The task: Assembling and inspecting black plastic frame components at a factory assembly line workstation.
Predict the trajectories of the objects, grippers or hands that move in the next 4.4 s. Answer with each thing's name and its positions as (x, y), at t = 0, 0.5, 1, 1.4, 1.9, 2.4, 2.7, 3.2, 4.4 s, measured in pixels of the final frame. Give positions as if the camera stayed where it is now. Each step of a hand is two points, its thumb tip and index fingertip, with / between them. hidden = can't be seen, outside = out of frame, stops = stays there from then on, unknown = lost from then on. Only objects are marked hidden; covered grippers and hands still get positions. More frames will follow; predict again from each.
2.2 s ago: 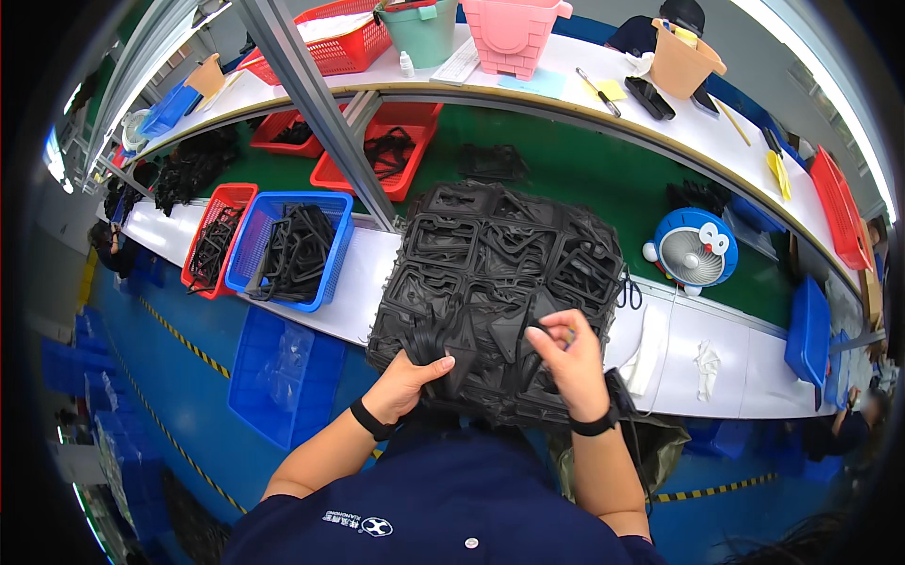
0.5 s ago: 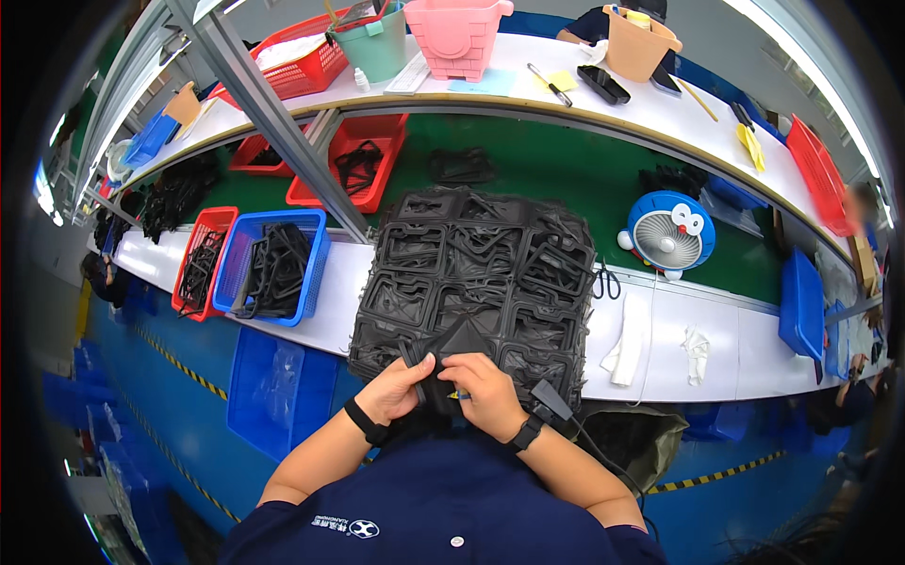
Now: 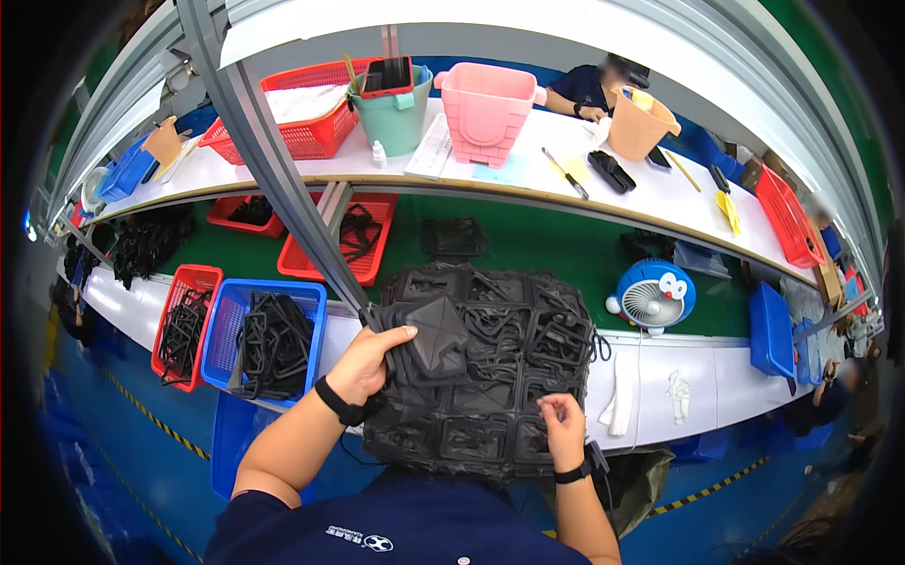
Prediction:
stack of flat black plastic pieces: (428, 340) (394, 228) hidden hidden hidden hidden hidden hidden hidden
bunch of black plastic frames: hidden hidden hidden hidden hidden (542, 408) (526, 407) (413, 395) (547, 449)
left hand: (415, 333)/(422, 321) (445, 225)/(430, 226) (455, 239)/(452, 238) (456, 393)/(468, 370) (459, 413)/(468, 417) (535, 440)/(537, 422) (523, 423)/(524, 416) (410, 404)/(407, 402) (571, 456)/(565, 461)
right hand: (542, 405)/(543, 402) (525, 460)/(527, 458) (561, 436)/(562, 434) (583, 350)/(593, 345) (559, 449)/(556, 438) (572, 434)/(583, 424) (543, 402)/(548, 394) (576, 419)/(581, 409) (572, 459)/(572, 462)

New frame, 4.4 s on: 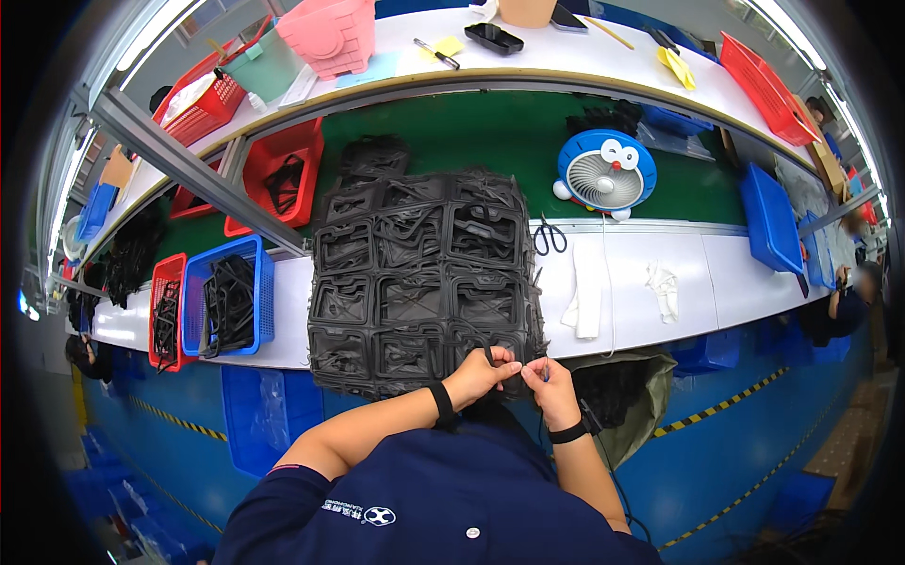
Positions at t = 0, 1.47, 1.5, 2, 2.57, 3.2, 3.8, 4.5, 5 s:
bunch of black plastic frames: (491, 359) (426, 353) (426, 353) (219, 370) (373, 366) (340, 378) (175, 393) (361, 317) (337, 318)
left hand: (521, 365)/(515, 372) (446, 354)/(446, 357) (445, 355)/(445, 359) (211, 368)/(214, 338) (390, 362)/(389, 363) (359, 377)/(358, 378) (180, 388)/(189, 359) (387, 315)/(387, 316) (343, 316)/(348, 320)
right hand: (525, 369)/(526, 373) (458, 357)/(463, 356) (461, 356)/(466, 355) (462, 350)/(464, 338) (388, 355)/(395, 353) (379, 369)/(386, 368) (405, 362)/(413, 355) (394, 314)/(400, 313) (412, 325)/(419, 322)

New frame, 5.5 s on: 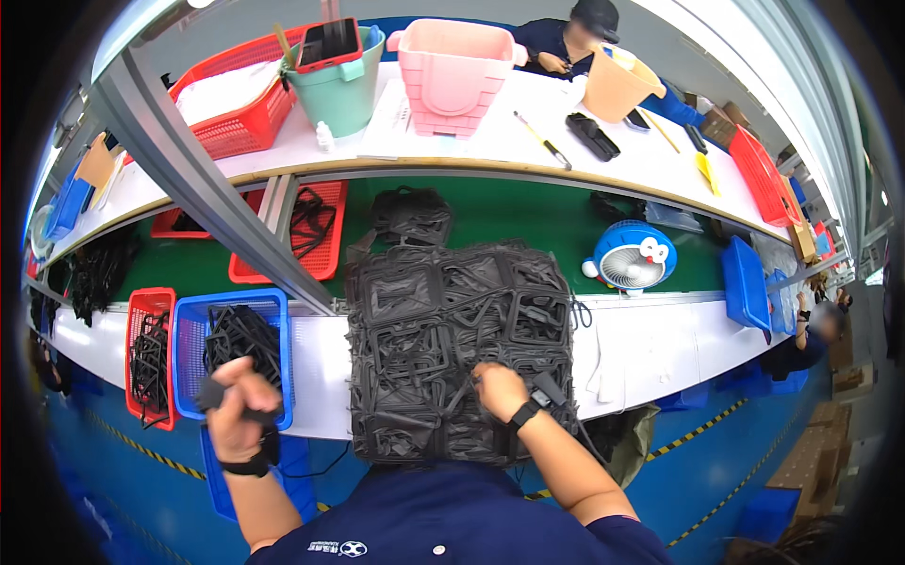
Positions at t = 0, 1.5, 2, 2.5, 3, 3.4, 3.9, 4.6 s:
bunch of black plastic frames: (235, 398) (426, 340) (406, 359) (414, 351) (316, 388) (365, 288) (415, 212) (421, 220)
left hand: (235, 393)/(247, 355) (448, 341)/(450, 345) (430, 363)/(427, 366) (435, 355)/(432, 365) (267, 399)/(279, 388) (381, 263)/(379, 266) (435, 215)/(414, 213) (427, 288)/(431, 292)
right hand: (477, 384)/(478, 375) (451, 349)/(460, 344) (437, 365)/(438, 366) (435, 356)/(437, 361) (456, 358)/(458, 353) (458, 392)/(470, 370) (479, 456)/(481, 451) (545, 284)/(555, 279)

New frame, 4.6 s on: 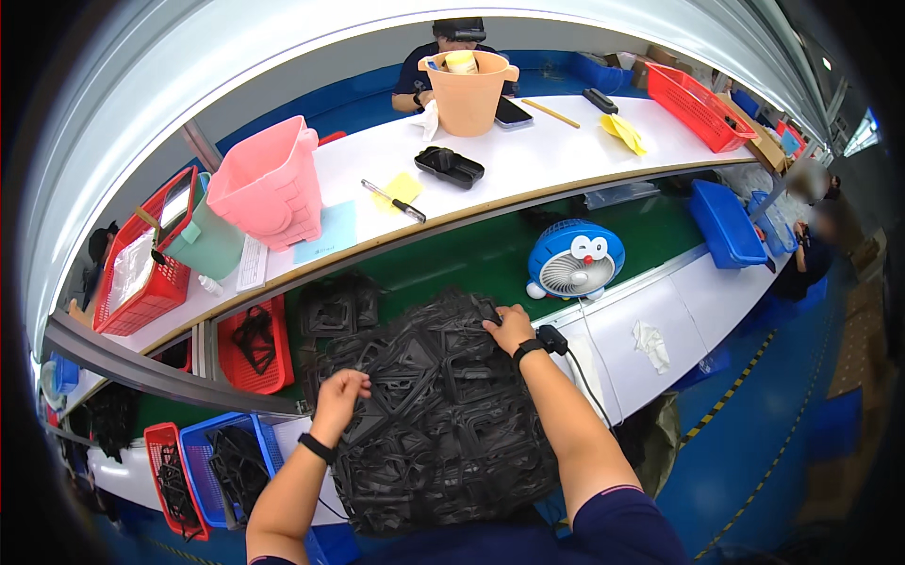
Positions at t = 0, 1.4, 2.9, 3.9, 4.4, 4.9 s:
bunch of black plastic frames: hidden (491, 418) (352, 496) (448, 474) (516, 420) (526, 439)
left hand: (358, 376)/(366, 378) (506, 410)/(500, 412) (405, 491)/(391, 490) (490, 475)/(475, 475) (525, 424)/(522, 412) (542, 435)/(534, 432)
right hand: (487, 323)/(498, 312) (515, 402)/(511, 401) (560, 377)/(567, 351) (503, 446)/(501, 440) (533, 407)/(535, 402) (546, 424)/(547, 420)

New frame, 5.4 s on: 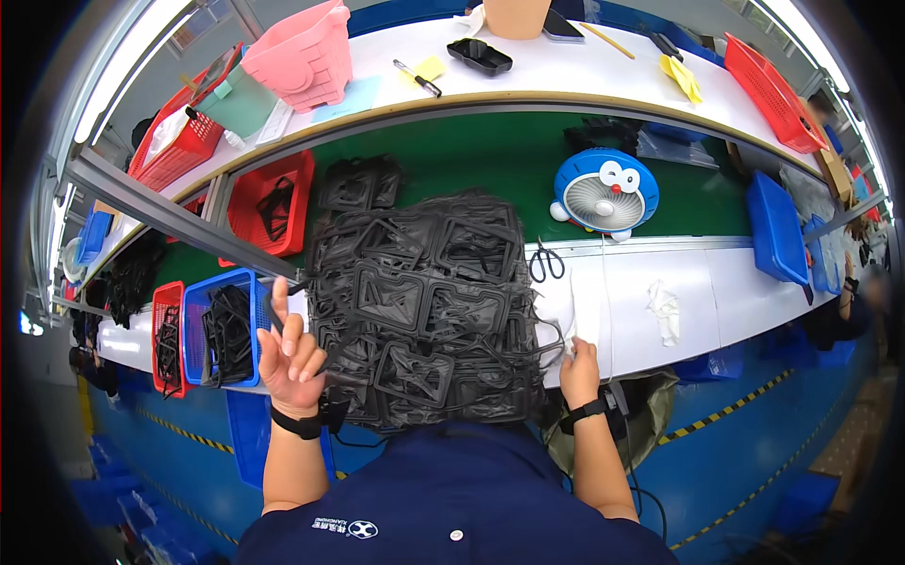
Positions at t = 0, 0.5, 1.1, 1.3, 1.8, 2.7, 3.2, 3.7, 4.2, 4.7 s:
bunch of black plastic frames: (290, 339) (461, 319) (453, 328) (390, 319) (345, 327) (430, 323) (303, 355) (418, 367) (426, 369) (429, 369)
left hand: (262, 325)/(288, 280) (485, 317)/(485, 309) (483, 331)/(480, 337) (360, 307)/(376, 310) (364, 304)/(374, 300) (434, 324)/(433, 321) (347, 351)/(342, 353) (436, 373)/(429, 366) (442, 371)/(435, 367) (445, 370)/(435, 366)
right hand: (567, 353)/(571, 345) (494, 317)/(498, 316) (500, 329)/(506, 327) (551, 325)/(556, 324) (490, 312)/(499, 308) (495, 317)/(499, 315) (519, 336)/(527, 327) (448, 383)/(456, 353) (458, 380)/(458, 367) (468, 374)/(468, 366)

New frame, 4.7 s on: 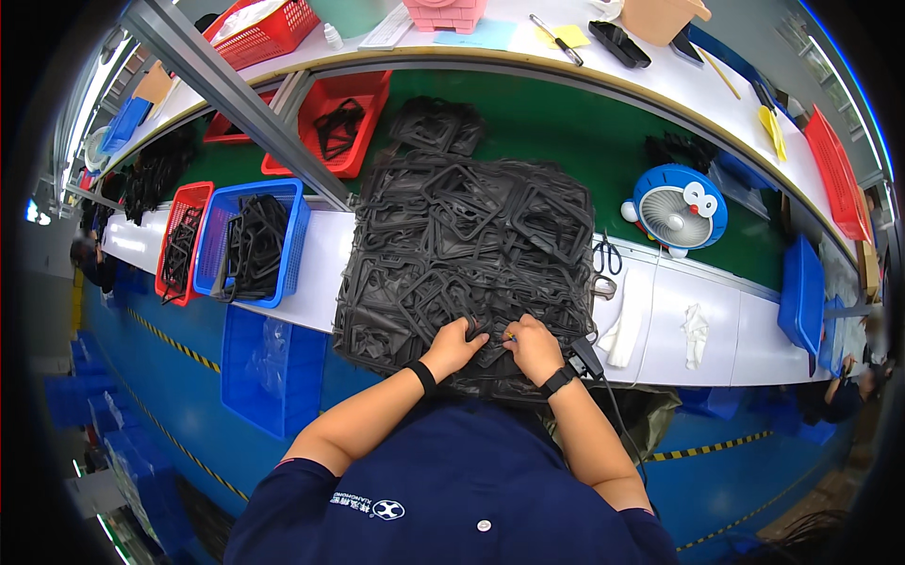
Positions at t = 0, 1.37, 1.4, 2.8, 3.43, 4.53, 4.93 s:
bunch of black plastic frames: (468, 331) (439, 287) (416, 278) (438, 119) stops
tangle of black scrap trimmings: hidden hidden hidden (654, 510) (619, 418) hidden hidden
single black plastic frame: hidden hidden hidden (458, 205) (430, 199) (387, 295) (403, 335)
left hand: (487, 335)/(475, 328) (435, 286)/(432, 274) (415, 265)/(415, 253) (416, 112)/(416, 111) (436, 238)/(446, 234) (395, 314)/(395, 303) (434, 317)/(440, 322)
right hand: (509, 344)/(511, 336) (525, 335)/(538, 322) (526, 335)/(536, 327) (727, 545)/(727, 539) (643, 410)/(655, 406) (688, 248)/(682, 247) (656, 268)/(654, 266)

